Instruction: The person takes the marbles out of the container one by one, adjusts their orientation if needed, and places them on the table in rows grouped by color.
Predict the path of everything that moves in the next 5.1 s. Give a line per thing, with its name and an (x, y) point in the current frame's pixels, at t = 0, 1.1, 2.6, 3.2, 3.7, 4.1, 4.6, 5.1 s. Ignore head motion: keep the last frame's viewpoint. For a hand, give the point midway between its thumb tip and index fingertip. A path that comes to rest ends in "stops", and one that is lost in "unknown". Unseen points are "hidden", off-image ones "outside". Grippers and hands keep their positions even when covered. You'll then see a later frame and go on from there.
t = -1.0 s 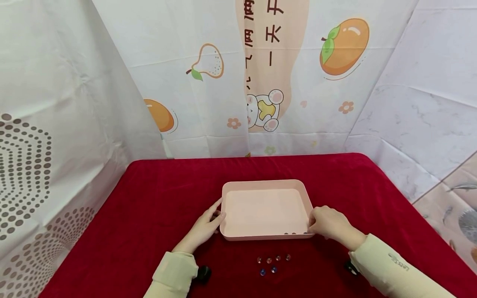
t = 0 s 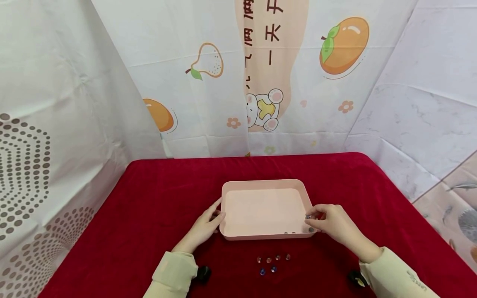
bright blue marble: (309, 217) (297, 238) (284, 266) stops
right hand: (306, 223) (297, 243) (281, 273) (281, 275) (278, 273) (282, 261) (294, 235) (304, 227)

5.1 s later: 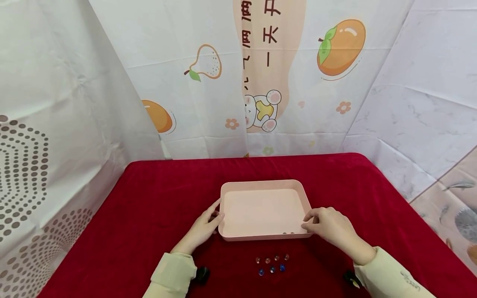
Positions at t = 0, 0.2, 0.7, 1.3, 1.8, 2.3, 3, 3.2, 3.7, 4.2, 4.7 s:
dark blue marble: hidden hidden hidden hidden hidden hidden hidden hidden (304, 218) (301, 220) (297, 227)
right hand: (303, 227) (305, 227) (309, 233) (308, 235) (309, 235) (309, 234) (312, 229) (307, 228) (302, 224) (299, 225) (295, 231)

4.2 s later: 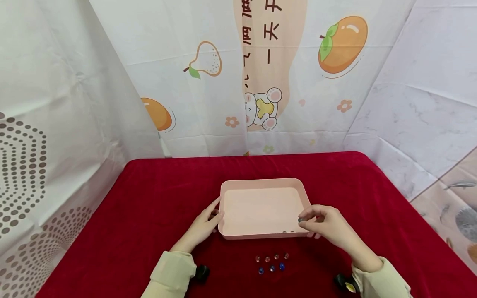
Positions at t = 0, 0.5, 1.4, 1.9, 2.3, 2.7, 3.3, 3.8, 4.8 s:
dark blue marble: (301, 219) (297, 226) (293, 242) (291, 256) (291, 263) stops
right hand: (299, 224) (295, 230) (292, 248) (292, 261) (291, 269) (291, 269) (290, 258) (293, 229) (291, 235)

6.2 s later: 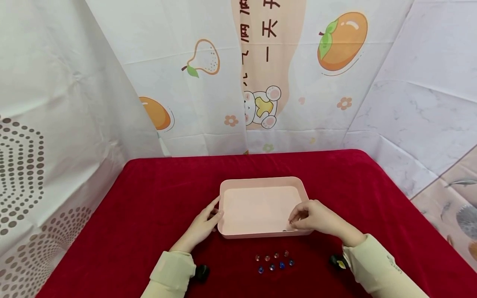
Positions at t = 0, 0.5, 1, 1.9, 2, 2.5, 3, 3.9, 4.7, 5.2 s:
translucent pink marble: (291, 223) (294, 222) (301, 220) (300, 246) (300, 248) (297, 251) stops
right hand: (290, 227) (293, 227) (301, 225) (300, 252) (299, 253) (294, 257) (294, 258) (296, 239) (285, 231) (275, 233)

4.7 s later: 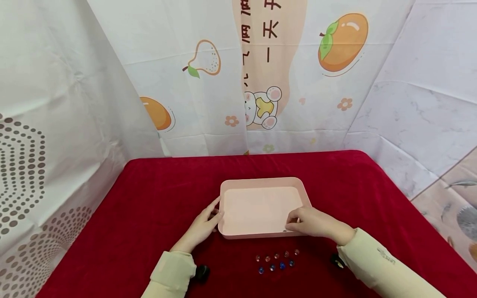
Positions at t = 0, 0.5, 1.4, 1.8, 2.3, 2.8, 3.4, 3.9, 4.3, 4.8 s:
dark blue marble: (285, 231) (285, 231) (285, 231) (285, 231) (250, 232) (247, 232) (247, 231) (248, 232) (249, 229) (252, 223)
right hand: (286, 232) (275, 233) (270, 234) (266, 232) (256, 234) (247, 235) (245, 237) (247, 237) (247, 234) (250, 227)

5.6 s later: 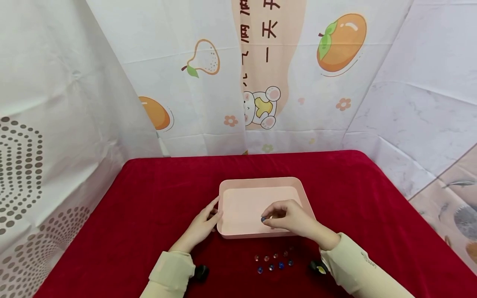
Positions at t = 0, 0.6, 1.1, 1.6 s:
dark blue marble: (264, 219) (281, 228) (293, 238) (298, 252)
right hand: (262, 224) (280, 233) (293, 244) (298, 257)

